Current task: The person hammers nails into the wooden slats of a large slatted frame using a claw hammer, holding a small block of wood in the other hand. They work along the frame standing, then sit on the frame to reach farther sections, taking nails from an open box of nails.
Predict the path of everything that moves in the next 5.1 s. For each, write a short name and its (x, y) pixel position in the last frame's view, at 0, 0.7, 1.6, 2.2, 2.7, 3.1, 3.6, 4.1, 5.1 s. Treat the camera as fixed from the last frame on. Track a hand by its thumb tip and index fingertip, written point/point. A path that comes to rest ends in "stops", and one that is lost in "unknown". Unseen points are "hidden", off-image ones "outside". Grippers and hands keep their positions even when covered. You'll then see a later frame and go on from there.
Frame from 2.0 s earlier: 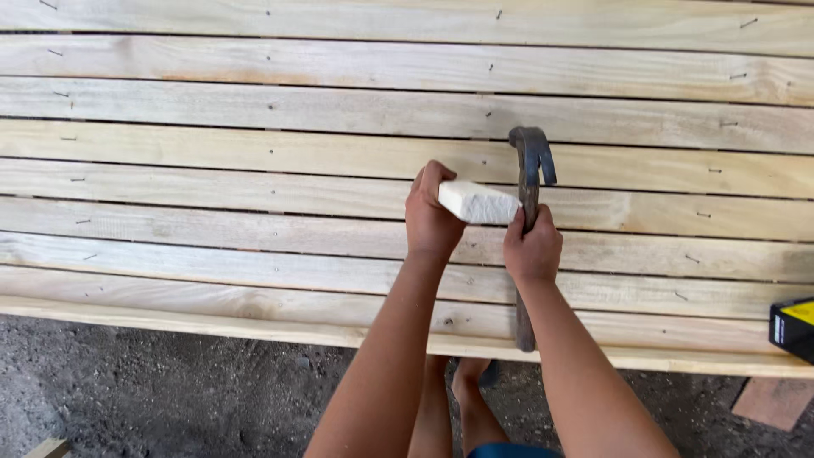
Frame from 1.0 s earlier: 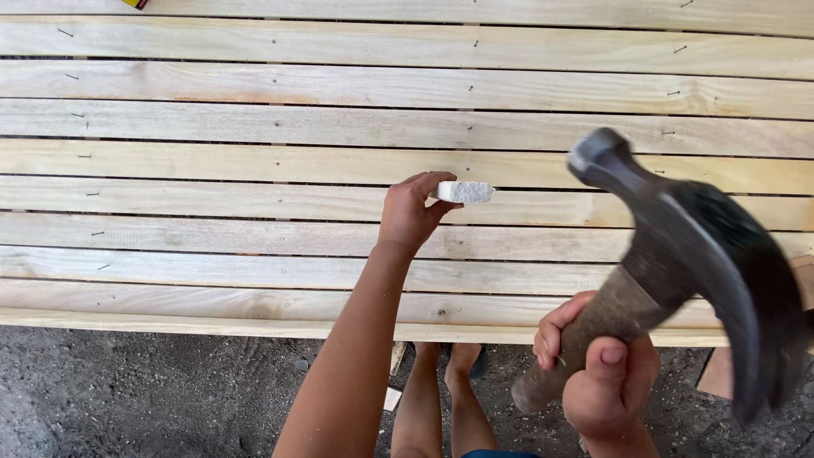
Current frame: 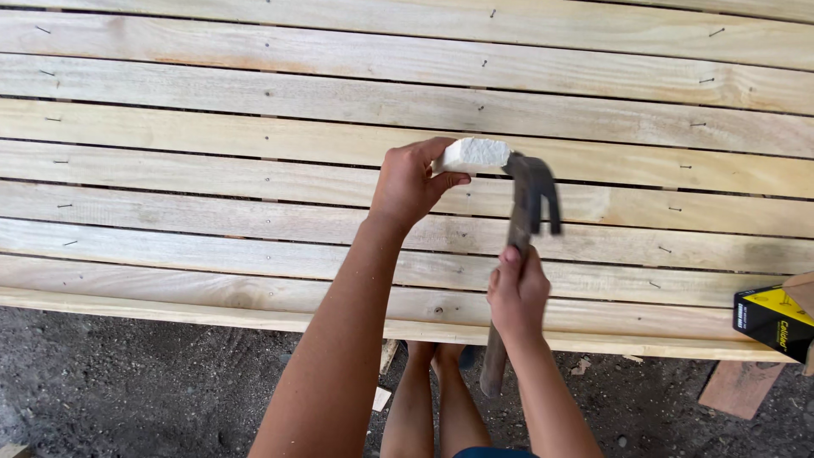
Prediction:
claw hammer with wooden handle: (520, 235) (502, 264) (496, 244) (509, 238) (506, 245) (502, 250) (500, 255) (499, 257) (507, 259)
pale tapered wooden wedge block: (466, 156) (469, 146) (462, 145) (457, 175) (384, 174) (401, 207) (386, 143) (392, 141) (451, 146)
left hand: (469, 179)/(460, 146) (472, 171)/(463, 134) (461, 171)/(460, 135) (459, 190)/(455, 160) (413, 153)/(383, 148) (430, 189)/(405, 183) (418, 124)/(389, 114) (434, 119)/(404, 119) (476, 148)/(448, 130)
right hand: (506, 254)/(497, 267) (489, 270)/(488, 272) (485, 246)/(488, 269) (502, 237)/(495, 257) (493, 243)/(493, 260) (489, 249)/(491, 265) (488, 255)/(491, 271) (487, 257)/(491, 272) (494, 257)/(496, 272)

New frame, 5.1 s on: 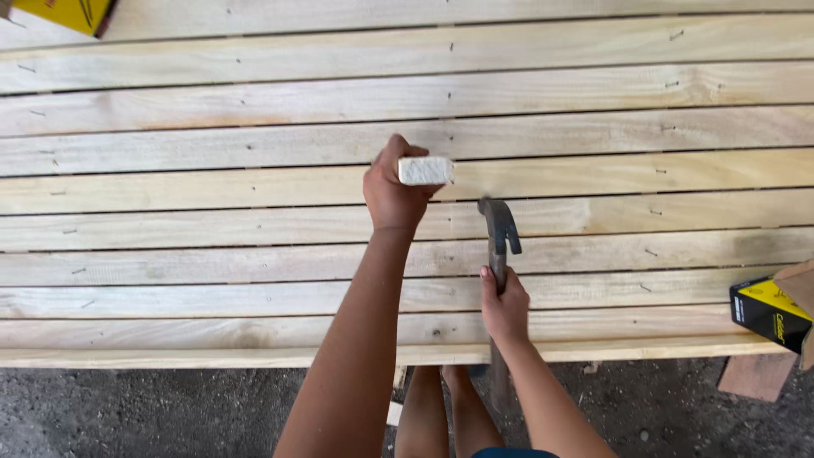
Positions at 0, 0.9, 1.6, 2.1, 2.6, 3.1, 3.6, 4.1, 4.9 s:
claw hammer with wooden handle: (497, 267) (522, 232) (483, 251) (479, 237) (489, 223) (492, 230) (515, 197) (512, 205) (505, 205)
pale tapered wooden wedge block: (424, 170) (439, 150) (434, 148) (433, 147) (434, 144) (433, 146) (435, 164) (301, 182) (372, 124)
left hand: (448, 169)/(418, 156) (456, 162)/(427, 150) (422, 167)/(414, 142) (421, 165)/(413, 140) (421, 166)/(414, 143) (421, 167)/(412, 141) (458, 168)/(411, 144) (351, 165)/(320, 156) (423, 118)/(389, 112)
right hand: (483, 267)/(488, 280) (513, 264)/(502, 274) (472, 264)/(475, 260) (466, 233)/(469, 240) (479, 226)/(482, 246) (484, 229)/(479, 248) (499, 202)/(507, 209) (497, 209)/(506, 215) (486, 209)/(497, 213)

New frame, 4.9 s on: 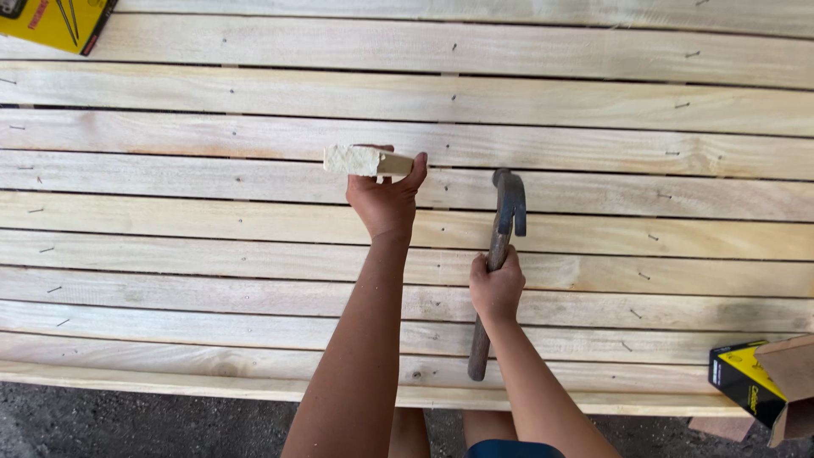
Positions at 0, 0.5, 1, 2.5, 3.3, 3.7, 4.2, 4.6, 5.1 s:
claw hammer with wooden handle: (499, 248) (458, 237) (457, 251) (529, 234) (564, 288) (538, 218) (556, 213) (499, 229) (517, 220)
pale tapered wooden wedge block: (370, 162) (347, 167) (369, 154) (413, 154) (433, 144) (438, 140) (439, 139) (437, 140) (429, 149)
left hand: (423, 159)/(389, 151) (407, 159)/(372, 150) (420, 154)/(390, 151) (412, 171)/(402, 151) (422, 169)/(411, 143) (424, 167)/(414, 142) (423, 166)/(412, 143) (422, 168)/(413, 145) (436, 174)/(408, 137)
right hand: (480, 250)/(490, 255) (454, 219)/(447, 250) (449, 240)/(446, 267) (530, 258)/(505, 269) (537, 338)/(518, 322) (524, 253)/(510, 264) (526, 247)/(511, 252) (482, 244)/(479, 251) (505, 217)/(502, 238)

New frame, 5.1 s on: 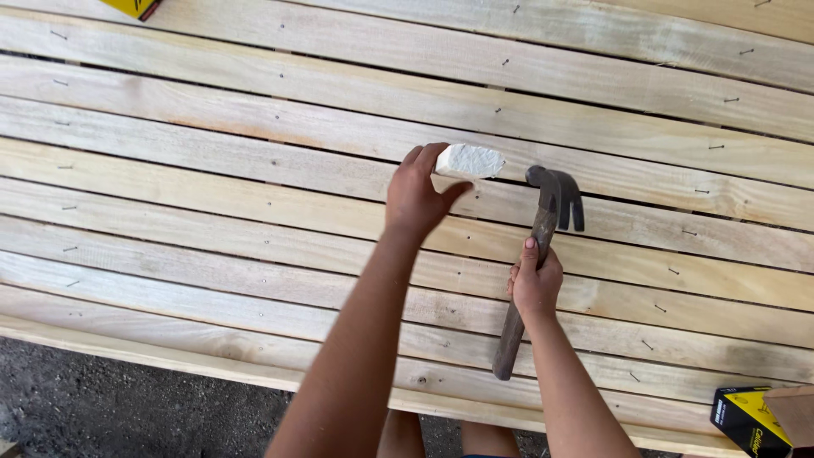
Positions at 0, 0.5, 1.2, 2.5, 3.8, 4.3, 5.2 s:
claw hammer with wooden handle: (539, 242) (521, 254) (513, 261) (519, 216) (612, 199) (598, 266) (596, 269)
pale tapered wooden wedge block: (466, 162) (360, 175) (383, 139) (406, 137) (451, 129) (457, 121) (341, 119)
left hand: (469, 187)/(446, 147) (403, 163)/(367, 150) (441, 136)/(403, 119) (458, 139)/(419, 124) (470, 147)/(437, 122) (474, 138)/(442, 117) (338, 95)/(326, 115)
right hand: (528, 238)/(522, 258) (510, 246)/(511, 263) (502, 253)/(504, 270) (526, 199)/(496, 224) (605, 238)/(562, 255) (586, 304)/(553, 306) (595, 284)/(561, 298)

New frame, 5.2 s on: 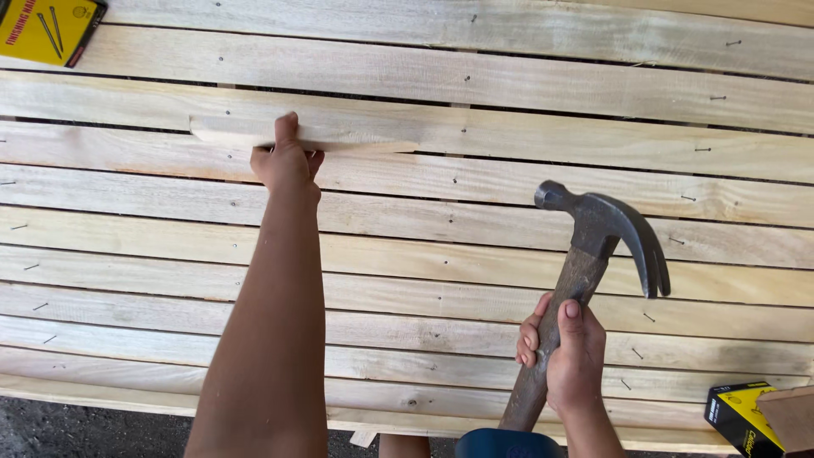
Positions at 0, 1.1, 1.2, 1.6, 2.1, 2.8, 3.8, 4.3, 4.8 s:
claw hammer with wooden handle: (576, 282) (534, 277) (507, 267) (524, 267) (479, 246) (530, 223) (507, 239) (505, 238) (514, 346)
pale tapered wooden wedge block: (303, 135) (304, 150) (306, 145) (303, 141) (302, 141) (286, 158) (350, 163) (393, 180) (441, 188)
left hand: (295, 111)/(286, 131) (385, 136)/(333, 131) (387, 134)/(335, 129) (391, 129)/(337, 124) (389, 128)/(338, 125) (333, 133)/(292, 133) (392, 167)/(340, 160) (428, 172)/(373, 163) (449, 186)/(418, 175)
right hand: (575, 301)/(542, 311) (523, 317)/(508, 304) (484, 277)/(483, 278) (505, 297)/(494, 279) (471, 235)/(469, 251) (527, 218)/(514, 239) (500, 232)/(497, 246) (496, 231)/(494, 246) (491, 345)/(484, 344)

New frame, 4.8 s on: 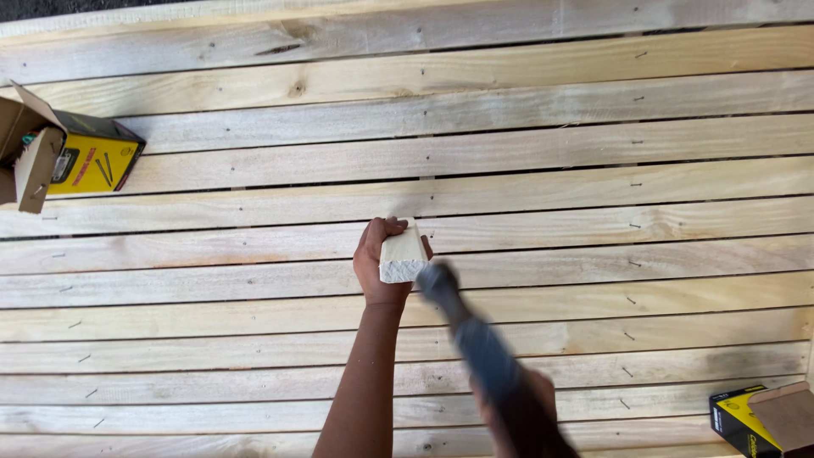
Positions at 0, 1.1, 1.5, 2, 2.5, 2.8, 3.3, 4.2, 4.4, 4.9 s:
claw hammer with wooden handle: (496, 375) (518, 266) (503, 271) (501, 278) (521, 216) (513, 212) (510, 212) (519, 200) (522, 200) (531, 204)
left hand: (426, 240)/(398, 235) (428, 235)/(404, 226) (419, 233)/(405, 223) (410, 253)/(381, 241) (451, 190)/(439, 176) (433, 207)/(430, 207) (431, 200)/(426, 198) (426, 200)/(433, 209) (431, 193)/(437, 202) (451, 198)/(459, 203)
right hand: (474, 376)/(472, 376) (506, 296)/(496, 291) (495, 292)/(487, 295) (482, 286)/(483, 278) (507, 220)/(529, 216) (498, 224)/(526, 215) (497, 225)/(521, 216) (507, 212)/(531, 185) (508, 212)/(531, 187) (514, 210)/(538, 185)

